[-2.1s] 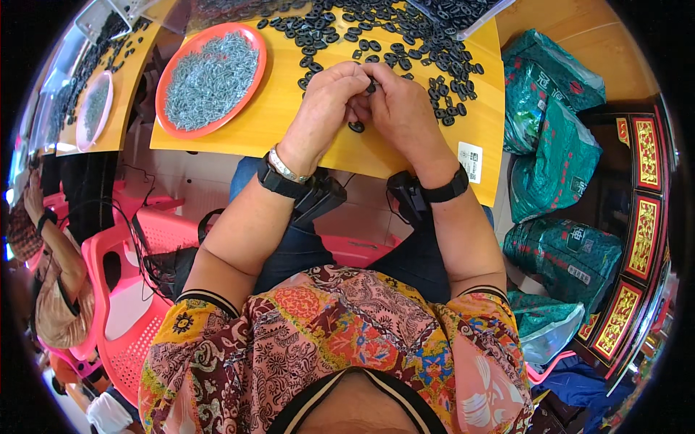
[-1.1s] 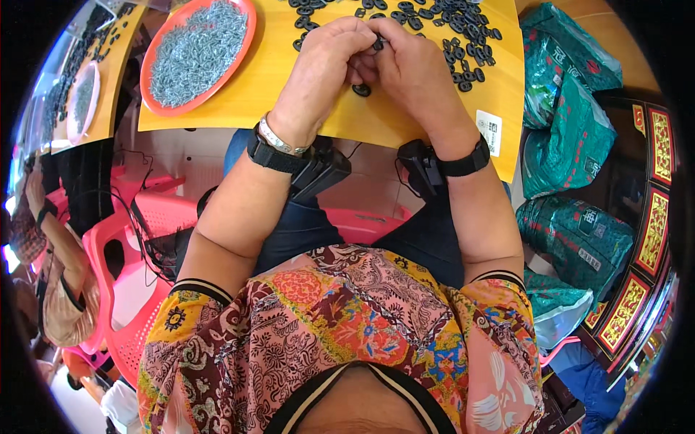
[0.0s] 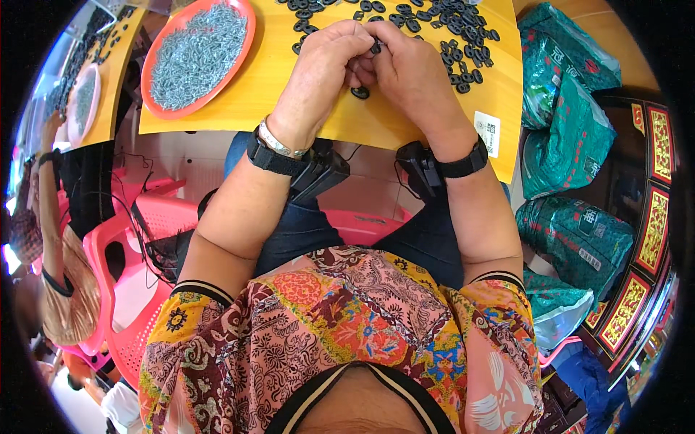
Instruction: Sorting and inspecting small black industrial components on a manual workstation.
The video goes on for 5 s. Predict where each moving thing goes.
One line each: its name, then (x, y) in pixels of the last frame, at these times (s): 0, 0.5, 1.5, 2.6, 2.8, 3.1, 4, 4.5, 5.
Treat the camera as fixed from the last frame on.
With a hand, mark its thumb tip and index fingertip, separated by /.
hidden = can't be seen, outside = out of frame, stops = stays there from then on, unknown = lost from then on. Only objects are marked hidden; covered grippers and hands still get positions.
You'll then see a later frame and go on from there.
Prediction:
black oval plastic piece: (376, 47) (375, 47) (378, 48) (378, 41) (380, 41) (384, 40) (398, 27) (378, 37) (375, 36)
left hand: (364, 39)/(377, 52) (365, 40)/(374, 53) (367, 39)/(375, 55) (358, 34)/(363, 44) (360, 38)/(360, 42) (367, 42)/(369, 49) (355, 39)/(366, 32) (359, 42)/(368, 43) (357, 38)/(363, 49)
right hand: (376, 49)/(367, 35) (382, 50)/(366, 33) (382, 50)/(368, 34) (382, 48)/(371, 34) (381, 48)/(371, 33) (383, 45)/(375, 31) (400, 34)/(392, 21) (387, 39)/(377, 29) (382, 45)/(372, 28)

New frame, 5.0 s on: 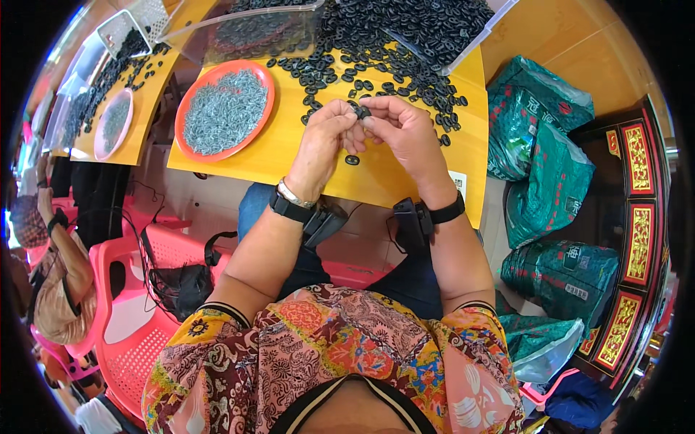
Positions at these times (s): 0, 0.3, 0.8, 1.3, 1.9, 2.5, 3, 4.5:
right hand: (369, 119)/(362, 105) (365, 122)/(360, 106) (367, 123)/(361, 110) (368, 125)/(371, 125) (370, 132)/(363, 115) (372, 135)/(366, 124) (370, 125)/(361, 114) (374, 120)/(365, 106)

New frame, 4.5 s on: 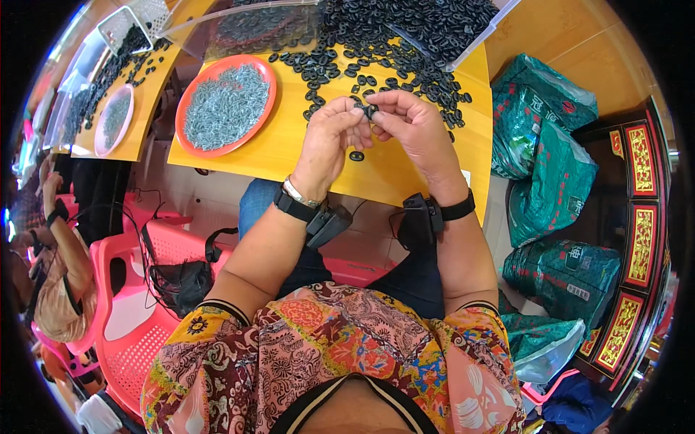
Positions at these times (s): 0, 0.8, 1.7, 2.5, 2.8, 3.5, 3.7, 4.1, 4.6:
left hand: (357, 110)/(359, 119) (347, 104)/(353, 108) (362, 112)/(365, 120) (365, 119)/(368, 129) stops
right hand: (377, 116)/(368, 101) (376, 110)/(376, 103) (382, 106)/(381, 96) (383, 109)/(378, 98) (387, 108)/(381, 97) (381, 112)/(375, 101) stops

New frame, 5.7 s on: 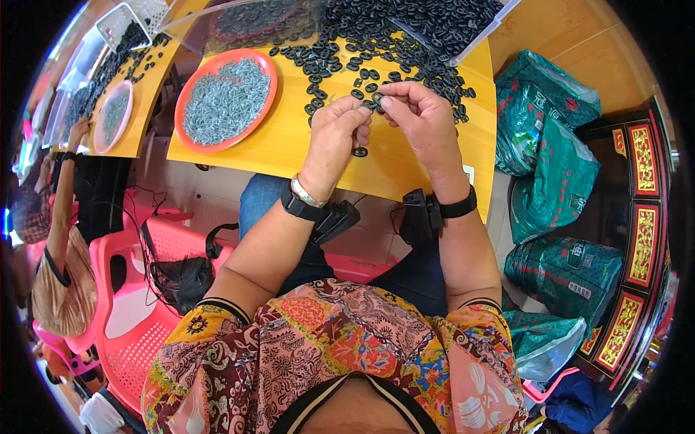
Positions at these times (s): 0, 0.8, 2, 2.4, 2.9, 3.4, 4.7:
black oval plastic piece: (368, 105) (370, 107) (372, 111) hidden hidden hidden (353, 111)
left hand: (364, 109)/(368, 122) (367, 112)/(368, 126) (369, 118)/(374, 126) (365, 114)/(372, 123) (367, 109)/(371, 120) (366, 110)/(372, 121) (346, 101)/(364, 102)

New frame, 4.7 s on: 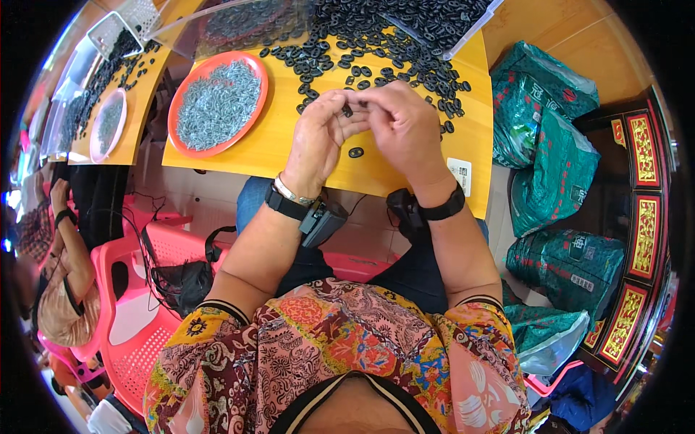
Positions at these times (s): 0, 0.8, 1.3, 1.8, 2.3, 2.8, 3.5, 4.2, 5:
left hand: (338, 99)/(357, 99) (335, 94)/(359, 96) (344, 97)/(369, 95) (355, 100)/(376, 97) (353, 102)/(372, 100) (354, 109)/(367, 101) (353, 106)/(367, 103) (354, 113)/(365, 107) (356, 114)/(365, 107)
right hand: (376, 104)/(364, 94) (358, 123)/(348, 114) (353, 120)/(352, 114) (360, 115)/(355, 101) (362, 115)/(358, 101) (365, 114)/(363, 110) (362, 118)/(360, 110) (354, 121)/(354, 111) (353, 122)/(354, 110)

